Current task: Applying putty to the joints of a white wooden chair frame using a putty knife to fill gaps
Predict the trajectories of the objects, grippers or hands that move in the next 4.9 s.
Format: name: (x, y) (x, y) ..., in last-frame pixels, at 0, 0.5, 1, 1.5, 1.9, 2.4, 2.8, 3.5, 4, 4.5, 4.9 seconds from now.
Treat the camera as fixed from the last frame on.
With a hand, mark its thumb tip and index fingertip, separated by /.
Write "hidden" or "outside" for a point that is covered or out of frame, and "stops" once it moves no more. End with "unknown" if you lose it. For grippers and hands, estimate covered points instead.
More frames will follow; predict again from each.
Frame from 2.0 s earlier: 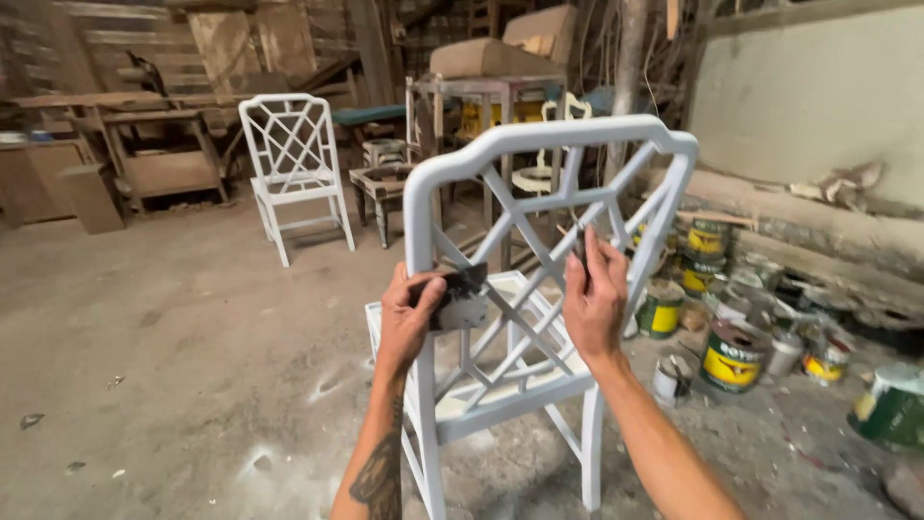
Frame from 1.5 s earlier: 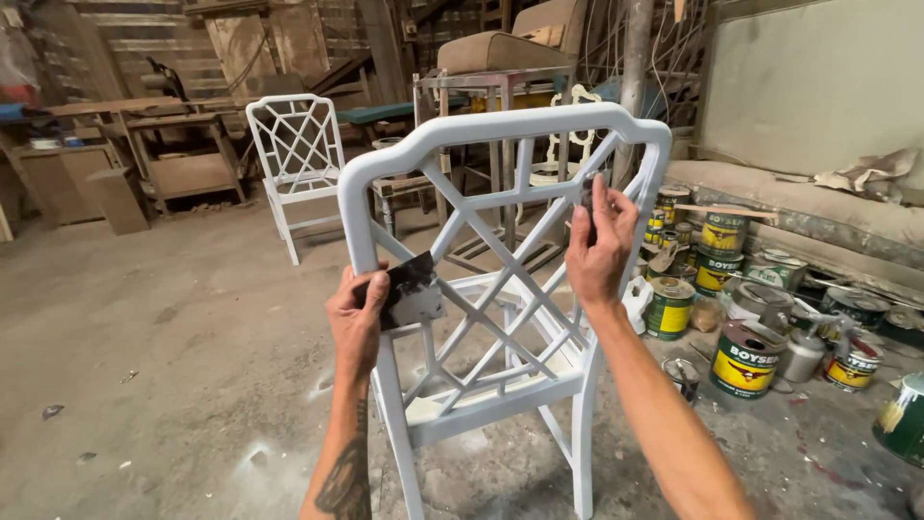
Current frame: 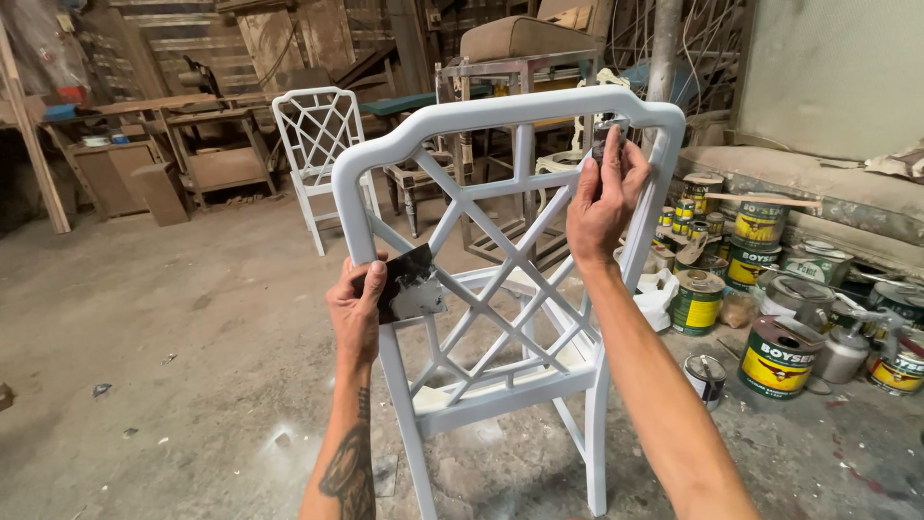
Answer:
narrow putty knife with dark handle: (606, 142) (601, 137) (601, 136) (603, 139) (599, 136) (587, 136) (587, 139) (608, 133) (611, 134) (594, 132) (573, 137)
right hand: (593, 159)/(615, 126) (587, 151)/(610, 119) (589, 149)/(604, 116) (593, 153)/(608, 130) (596, 141)/(609, 123) (579, 141)/(589, 131) (583, 146)/(592, 136) (605, 141)/(615, 130) (607, 141)/(617, 129) (590, 139)/(599, 131) (570, 152)/(577, 140)

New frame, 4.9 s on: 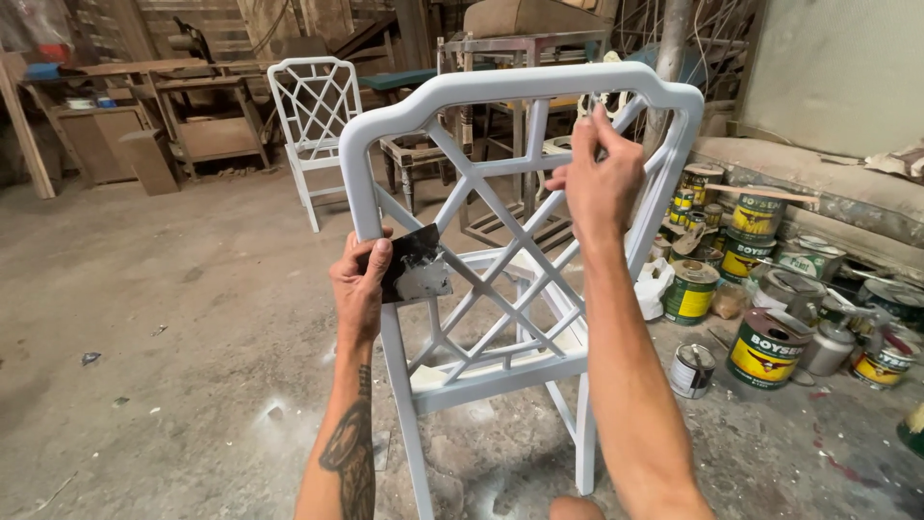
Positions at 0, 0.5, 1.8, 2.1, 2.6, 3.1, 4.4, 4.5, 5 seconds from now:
wide black scraper blade with white putty: (414, 266) (454, 314) (445, 370) (446, 385) (452, 380) (413, 283) stops
narrow putty knife with dark handle: (595, 113) (509, 342) (510, 374) (488, 398) (487, 399) (516, 189) (497, 136) (495, 141) (513, 132)
left hand: (389, 242)/(398, 248) (405, 299)/(425, 292) (424, 369)/(431, 349) (439, 398)/(444, 372) (449, 393)/(452, 369) (403, 256)/(406, 253) stops
right hand: (592, 128)/(598, 117) (518, 369)/(498, 339) (515, 391)/(503, 365) (494, 384)/(478, 369) (496, 387)/(477, 383) (503, 207)/(519, 170) (482, 151)/(494, 110) (482, 159)/(494, 120) (498, 150)/(511, 112)

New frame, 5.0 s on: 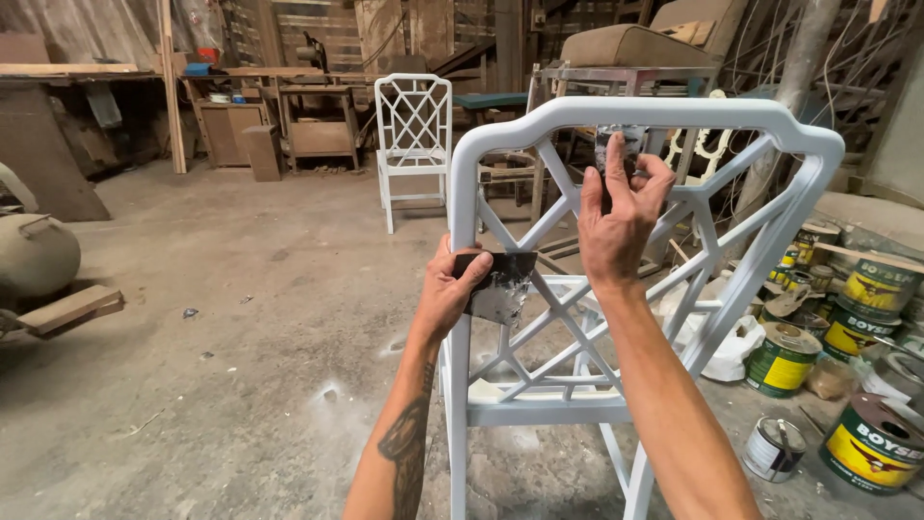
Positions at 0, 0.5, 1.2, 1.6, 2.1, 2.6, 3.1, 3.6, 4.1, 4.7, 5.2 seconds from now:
wide black scraper blade with white putty: (497, 285) (494, 285) (490, 285) (489, 286) (486, 286) (489, 287) (497, 358) (491, 416) (482, 412) (483, 418) (473, 328)
narrow putty knife with dark handle: (614, 153) (611, 166) (600, 153) (596, 154) (619, 155) (652, 158) (549, 374) (546, 403) (528, 441) (523, 438) (613, 426)
left hand: (491, 259)/(493, 260) (488, 260)/(490, 260) (483, 261)/(486, 261) (481, 259)/(487, 265) (479, 259)/(486, 273) (479, 261)/(487, 273) (463, 338)/(475, 330) (476, 386)/(475, 377) (474, 419)/(479, 394) (476, 430)/(480, 403) (453, 316)/(453, 299)
right hand: (596, 169)/(615, 134) (596, 187)/(610, 152) (606, 173)/(590, 146) (615, 168)/(589, 141) (649, 169)/(614, 140) (670, 180)/(650, 146) (554, 404)/(533, 375) (548, 432)/(530, 412) (533, 475)/(527, 431) (531, 479)/(518, 436) (631, 429)/(597, 424)

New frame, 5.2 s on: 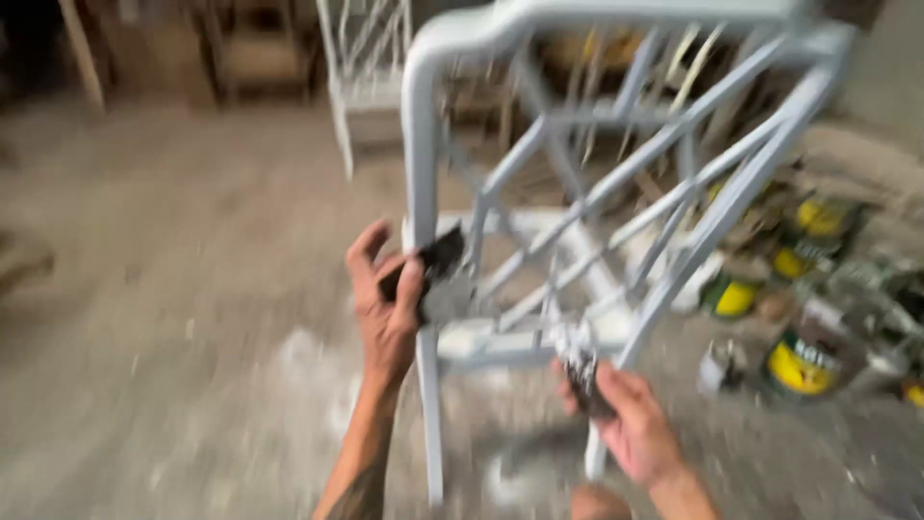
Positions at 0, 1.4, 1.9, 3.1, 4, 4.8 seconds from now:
wide black scraper blade with white putty: (435, 279) (465, 238) (461, 237) stops
narrow putty knife with dark handle: (582, 370) (704, 86) (689, 90) (672, 81) (735, 164) (739, 147)
left hand: (411, 267)/(412, 247) (457, 209)/(461, 212) (455, 210)/(459, 211) stops
right hand: (600, 372)/(566, 368) (677, 107)/(725, 66) (667, 115)/(712, 74) (644, 106)/(687, 67) (757, 162)/(758, 160) (730, 169)/(745, 136)

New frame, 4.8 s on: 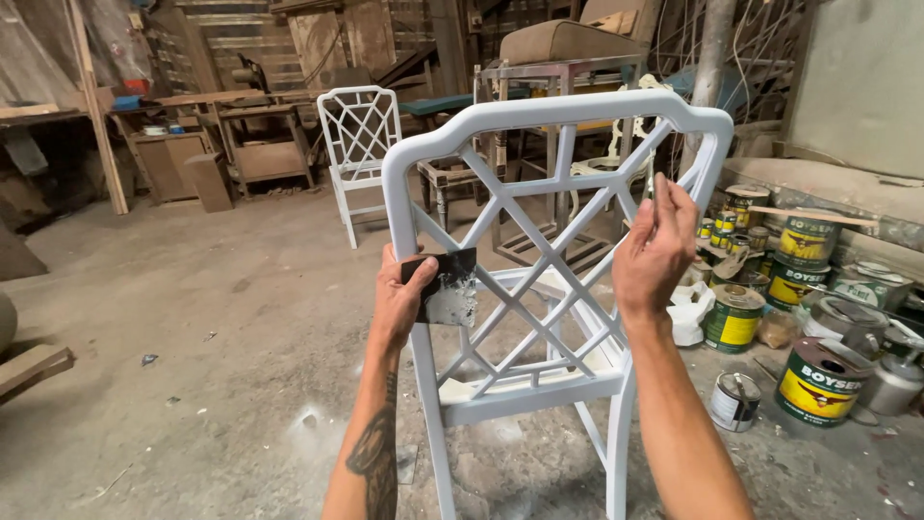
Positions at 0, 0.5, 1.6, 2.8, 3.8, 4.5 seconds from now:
wide black scraper blade with white putty: (443, 286) (446, 287) (447, 287) (443, 287) (455, 400) (439, 392)
narrow putty knife with dark handle: (653, 185) (633, 155) (620, 150) (582, 174) (520, 395) (498, 398)
left hand: (435, 262)/(439, 262) (436, 262)/(439, 263) (437, 264)/(441, 264) (434, 265)/(438, 267) (430, 380)/(435, 365) (429, 381)/(434, 366)
right hand: (649, 202)/(656, 176) (628, 172)/(644, 140) (614, 154)/(631, 125) (572, 200)/(576, 171) (548, 420)/(498, 386) (498, 411)/(481, 380)

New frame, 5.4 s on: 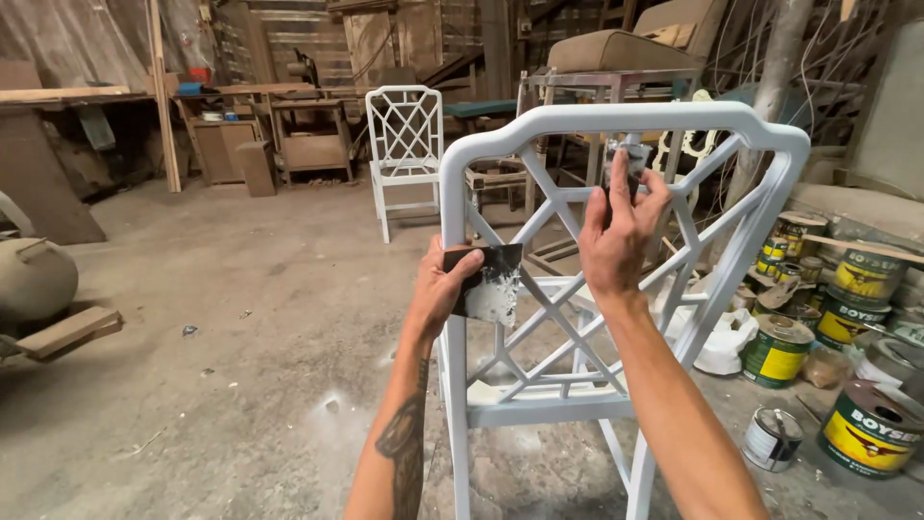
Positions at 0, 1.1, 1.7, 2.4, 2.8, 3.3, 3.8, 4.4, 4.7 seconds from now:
narrow putty knife with dark handle: (622, 165) (614, 161) (608, 155) (633, 186) (612, 165) (599, 163) (588, 146) (606, 168) (609, 163)
right hand: (604, 186)/(621, 149) (596, 184)/(607, 146) (586, 175)/(595, 136) (627, 194)/(631, 171) (608, 184)/(620, 150) (593, 178)/(608, 150) (553, 168)/(577, 144) (595, 191)/(609, 161) (608, 180)/(620, 152)

